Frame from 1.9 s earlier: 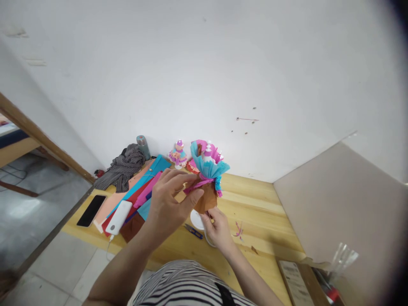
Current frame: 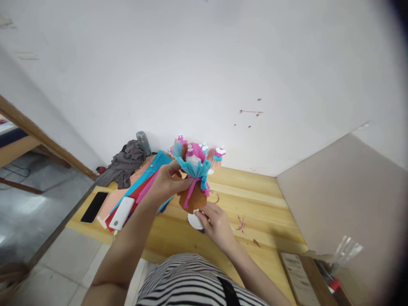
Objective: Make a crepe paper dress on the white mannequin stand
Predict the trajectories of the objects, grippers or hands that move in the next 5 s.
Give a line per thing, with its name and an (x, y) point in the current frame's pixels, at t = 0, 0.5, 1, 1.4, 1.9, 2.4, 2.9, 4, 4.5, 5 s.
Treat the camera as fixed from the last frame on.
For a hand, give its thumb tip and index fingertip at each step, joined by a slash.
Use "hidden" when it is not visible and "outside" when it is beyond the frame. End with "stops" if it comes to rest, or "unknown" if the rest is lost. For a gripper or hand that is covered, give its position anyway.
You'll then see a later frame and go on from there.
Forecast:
white mannequin stand with crepe paper dress: (194, 183) (184, 185) (204, 180) (226, 173) (226, 175) (232, 176) (232, 179) (233, 179) (231, 179) (234, 182)
blue thread snips: hidden hidden hidden (283, 211) (259, 195) (267, 195) (273, 199) (269, 200) (268, 198) hidden

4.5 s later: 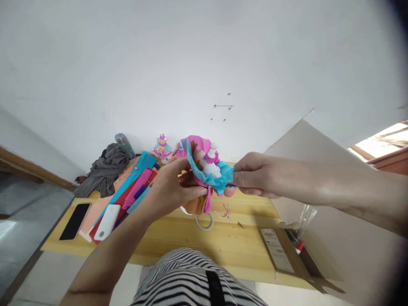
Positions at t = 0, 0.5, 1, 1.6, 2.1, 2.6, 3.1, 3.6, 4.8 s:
white mannequin stand with crepe paper dress: (203, 172) (206, 174) (205, 174) (203, 174) (203, 174) (191, 188) (193, 192) stops
blue thread snips: (231, 184) hidden hidden (240, 189) (236, 188) (231, 187) (219, 181) (218, 185) (217, 184)
left hand: (203, 187)/(198, 178) (203, 189)/(203, 181) (202, 188)/(198, 183) (200, 188)/(198, 182) (201, 188)/(198, 182) (198, 189)/(193, 181) (202, 196)/(195, 188) (203, 195)/(198, 189) (204, 193)/(201, 188)
right hand: (216, 183)/(234, 198) (222, 190)/(240, 203) (224, 190)/(241, 202) (219, 185)/(237, 203) (219, 188)/(237, 205) (235, 193)/(234, 194) (222, 187)/(224, 184) (221, 191)/(220, 186) (219, 186)/(221, 191)

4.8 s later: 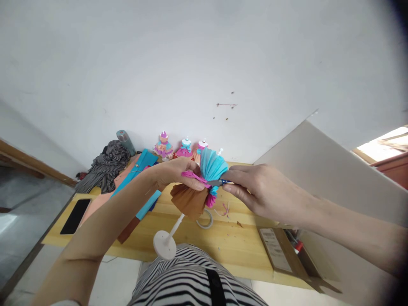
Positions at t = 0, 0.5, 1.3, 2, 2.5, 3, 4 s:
white mannequin stand with crepe paper dress: (198, 189) (195, 186) (177, 166) (184, 174) (189, 179) (188, 178) (169, 174)
blue thread snips: (220, 182) (226, 180) (225, 195) (198, 209) (200, 216) (200, 215) (191, 208)
left hand: (206, 190)/(203, 185) (203, 186)/(200, 182) (179, 161)/(181, 155) (181, 168)/(186, 161) (195, 171)/(195, 166) (187, 169)/(194, 166) (163, 162)/(164, 161)
right hand: (222, 184)/(224, 188) (227, 184)/(221, 181) (210, 198)/(210, 198) (186, 218)/(187, 216) (192, 226)/(188, 220) (191, 224)/(192, 223) (183, 217)/(190, 219)

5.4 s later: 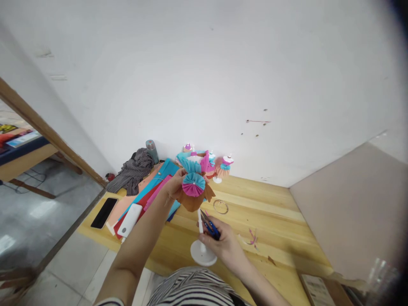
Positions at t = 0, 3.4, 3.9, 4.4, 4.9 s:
white mannequin stand with crepe paper dress: (194, 189) hidden (220, 192) (224, 188) (226, 185)
blue thread snips: (210, 226) (221, 239) (224, 226) (233, 221) (237, 219)
right hand: (201, 235)/(208, 237) (207, 238)/(206, 237) (212, 223)/(217, 230) (221, 217)/(222, 225) (223, 216)/(218, 222)

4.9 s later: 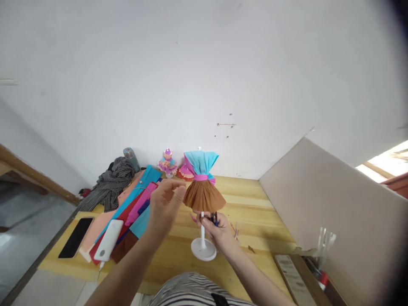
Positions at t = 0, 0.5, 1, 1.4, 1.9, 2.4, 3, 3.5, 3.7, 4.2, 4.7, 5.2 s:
white mannequin stand with crepe paper dress: (202, 187) (200, 190) (205, 189) (206, 189) (211, 191) (210, 192) (212, 190) (211, 190) (211, 190) (205, 192) stops
blue thread snips: (214, 218) (213, 221) (216, 223) (218, 224) (220, 230) (220, 230) (220, 229) (220, 229) (219, 229) (217, 228) (215, 228) (213, 225)
left hand: (185, 186)/(186, 188) (180, 197)/(182, 192) (193, 196)/(191, 205) (193, 192)/(191, 201) (197, 199)/(194, 212) (199, 200)/(194, 211) (202, 218)/(191, 231) (203, 210)/(195, 221) (202, 210)/(195, 225) (214, 215)/(203, 233) (209, 214)/(199, 229) (212, 217)/(199, 232)
right hand: (201, 218)/(198, 224) (199, 220)/(198, 227) (200, 219)/(201, 226) (202, 221)/(201, 227) (203, 222)/(202, 223) (203, 225)/(201, 226) (204, 222)/(202, 223) (205, 221)/(204, 224) (205, 221)/(205, 225) (202, 224)/(209, 236) (202, 219)/(205, 230) (200, 218)/(202, 225)

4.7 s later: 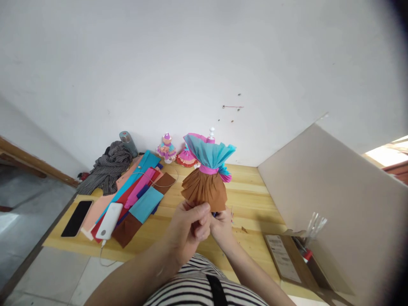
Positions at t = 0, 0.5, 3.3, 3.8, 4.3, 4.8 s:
white mannequin stand with crepe paper dress: (207, 178) (206, 179) (202, 173) (198, 173) (197, 176) (195, 174)
blue thread snips: (215, 214) (213, 212) (208, 204) (207, 200) stops
left hand: (212, 203)/(200, 217) (214, 206)/(199, 220) (199, 195)/(196, 207) (195, 191)/(190, 203) (202, 192)/(192, 205) (192, 194)/(189, 199)
right hand: (201, 206)/(204, 216) (200, 204)/(201, 211) (194, 202)/(195, 209) (193, 199)/(195, 207) (193, 200)/(193, 208) (193, 200)/(191, 205)

